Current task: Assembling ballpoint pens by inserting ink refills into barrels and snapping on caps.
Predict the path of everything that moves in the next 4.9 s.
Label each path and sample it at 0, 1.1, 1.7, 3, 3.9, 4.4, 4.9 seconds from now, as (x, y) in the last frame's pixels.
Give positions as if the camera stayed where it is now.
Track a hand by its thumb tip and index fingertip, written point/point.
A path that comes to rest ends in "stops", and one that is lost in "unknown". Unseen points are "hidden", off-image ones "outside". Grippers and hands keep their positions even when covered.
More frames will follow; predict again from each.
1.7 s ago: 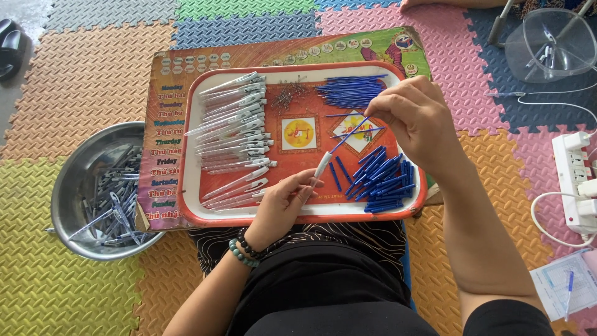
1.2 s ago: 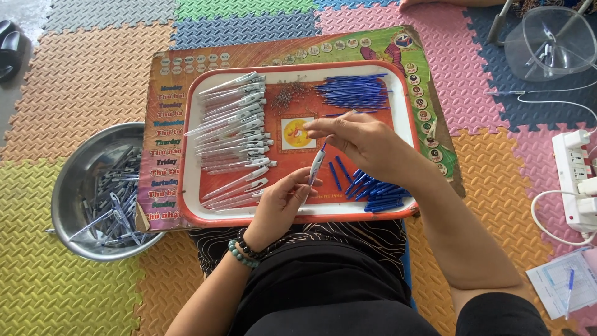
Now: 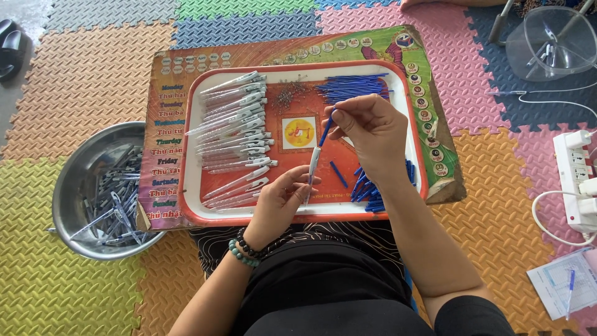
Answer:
blue pen cap: (326, 130) (317, 147) (318, 149) (315, 136) hidden hidden hidden
clear pen barrel with white grip: (238, 183) (238, 183) (238, 183) (238, 183) (238, 183) (243, 167) (307, 160)
thin blue ink refill: hidden hidden hidden (358, 130) (364, 114) (355, 118) hidden
left hand: (308, 187)/(312, 167) (308, 188)/(313, 169) (308, 188)/(314, 168) (307, 186)/(310, 162) (197, 175)/(200, 167) (234, 176)/(240, 168) (307, 177)/(306, 157)
right hand: (337, 113)/(337, 106) (318, 143)/(313, 133) (317, 145)/(317, 141) (374, 118)/(375, 114) (374, 118)/(381, 117) (367, 113)/(371, 110) (309, 114)/(310, 112)

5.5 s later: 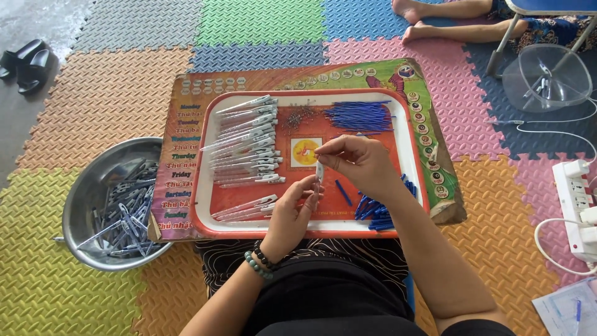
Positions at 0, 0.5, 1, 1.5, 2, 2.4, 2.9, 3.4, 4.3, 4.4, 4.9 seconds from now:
clear pen barrel with white grip: (318, 180) (315, 180) (317, 182) (318, 184) (324, 191) (320, 188) (308, 173) (323, 188) stops
thin blue ink refill: hidden (362, 141) (357, 132) (361, 144) (342, 162) hidden hidden hidden hidden hidden hidden
blue pen cap: (343, 193) (343, 193) (343, 193) (343, 193) (343, 193) (343, 193) (333, 179) (337, 152) (342, 161) stops
left hand: (315, 195)/(317, 177) (311, 196)/(315, 177) (314, 199)/(317, 182) (314, 199)/(320, 182) (317, 203)/(326, 185) (314, 199)/(322, 180) (310, 196)/(308, 170) (317, 205)/(325, 181) stops
right hand: (320, 157)/(317, 151) (375, 142)/(374, 140) (376, 137)/(380, 136) (392, 119)/(396, 106) (359, 143)/(356, 131) (336, 161)/(324, 145) (334, 182)/(335, 179) (340, 150)/(338, 134) (348, 154)/(340, 144) (348, 152)/(340, 143) (343, 154)/(335, 152)

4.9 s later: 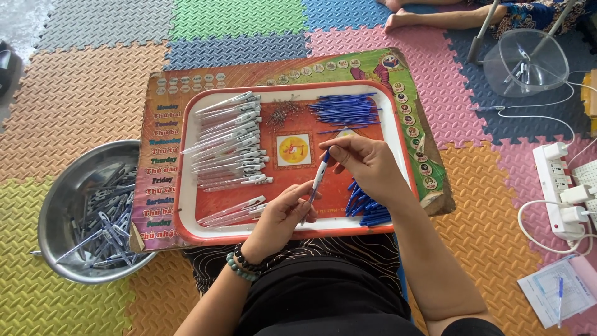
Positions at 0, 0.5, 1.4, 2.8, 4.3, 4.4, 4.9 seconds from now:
clear pen barrel with white grip: (316, 184) (315, 184) (301, 179) hidden hidden hidden hidden
blue pen cap: (326, 156) (322, 159) (304, 148) hidden hidden hidden hidden
clear pen barrel with white grip: (233, 209) (233, 209) (233, 209) (240, 209) (308, 180) (308, 183) (301, 179)
left hand: (307, 204)/(316, 179) (307, 204)/(315, 179) (299, 199)/(300, 171) (230, 217)/(239, 206) (306, 204)/(305, 178) (306, 205)/(305, 179) (302, 201)/(298, 175)
right hand: (331, 149)/(323, 147) (326, 154)/(319, 158) (353, 139)/(349, 130) (294, 114)/(289, 113) (313, 164)/(315, 157) (313, 165)/(314, 160) (363, 121)/(365, 121)

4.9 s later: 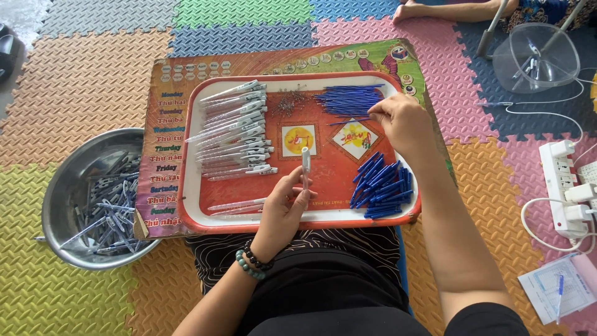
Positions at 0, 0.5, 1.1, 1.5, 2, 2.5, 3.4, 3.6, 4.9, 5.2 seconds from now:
clear pen barrel with white grip: (306, 170) (311, 167) (316, 174) (318, 176) (314, 174) (307, 168) (315, 173) (319, 175) stops
thin blue ink refill: (352, 121) (358, 119) (377, 127) (351, 130) (324, 152) hidden hidden hidden hidden hidden
blue pen cap: hidden hidden hidden hidden hidden (367, 163) (335, 151) (340, 151) (340, 147) (336, 150)
left hand: (306, 192)/(303, 165) (304, 188)/(309, 166) (307, 193)/(319, 174) (308, 193)/(320, 176) (306, 191)/(317, 173) (303, 188)/(311, 166) (307, 192)/(317, 172) (307, 194)/(319, 175) stops
right hand: (369, 113)/(372, 112) (371, 120)/(373, 118) (413, 91)/(432, 77) (371, 98)/(390, 85) (339, 143)/(334, 120) (370, 162)/(375, 159) (346, 152)/(341, 145) (351, 150)/(345, 146) (343, 143)/(342, 130) (338, 145)/(334, 134)

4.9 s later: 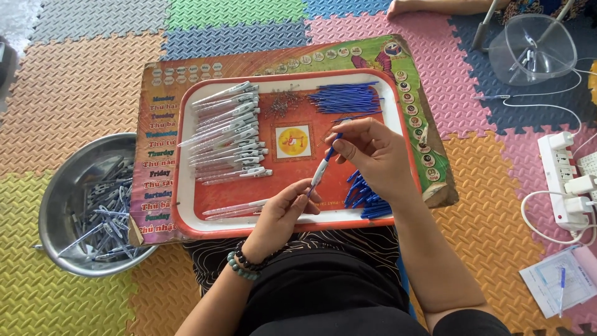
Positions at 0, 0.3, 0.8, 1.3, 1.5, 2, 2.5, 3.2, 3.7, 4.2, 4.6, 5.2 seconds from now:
clear pen barrel with white grip: (316, 179) (314, 178) (313, 177) (315, 176) (316, 177) (318, 177) (211, 148) hidden hidden hidden hidden hidden
blue pen cap: (333, 147) (329, 150) (325, 153) (326, 154) (328, 156) (332, 155) (200, 117) hidden hidden hidden hidden hidden
clear pen barrel with white grip: hidden hidden (234, 207) (234, 207) (234, 207) (234, 207) (234, 207) (244, 207) (266, 178) (319, 177) (320, 181) (313, 177)
left hand: (304, 197)/(315, 180) (301, 196)/(313, 179) (301, 195)/(312, 176) (302, 196)/(312, 178) (303, 195)/(314, 176) (304, 196)/(316, 176) (219, 181)/(216, 157) (224, 210)/(233, 203) (261, 190)/(266, 174) (311, 197)/(320, 177) (314, 200)/(322, 179) (311, 199)/(319, 175)
right hand: (335, 143)/(334, 129) (331, 145)/(326, 134) (329, 152)/(322, 146) (328, 153)/(324, 153) (331, 155)/(326, 155) (337, 152)/(328, 144) (345, 133)/(345, 128) (323, 145)/(328, 143) (325, 135)/(324, 130) (326, 153)/(330, 145) (331, 163)/(326, 159) (372, 118)/(375, 113)

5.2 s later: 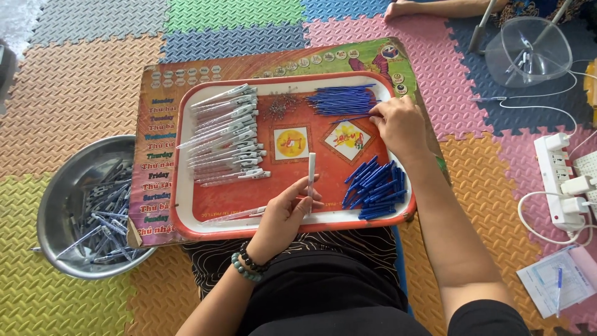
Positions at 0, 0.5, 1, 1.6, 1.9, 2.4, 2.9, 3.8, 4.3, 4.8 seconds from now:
clear pen barrel with white grip: (311, 177) (314, 177) (321, 185) (321, 184) (317, 180) (314, 177) (313, 178) (314, 179) (318, 181) (320, 184)
thin blue ink refill: (353, 119) (354, 119) (362, 144) (332, 156) (326, 158) (319, 153) hidden hidden hidden hidden
blue pen cap: hidden hidden hidden hidden hidden hidden hidden (334, 187) (343, 157) (338, 144)
right hand: (370, 118)/(372, 114) (377, 126)/(388, 113) (387, 112)/(408, 104) (335, 141)/(337, 127) (353, 155)/(345, 133) (326, 163)/(320, 134) (384, 180)/(386, 180) (328, 194)/(330, 184) (336, 164)/(338, 159) (336, 149)/(342, 123)

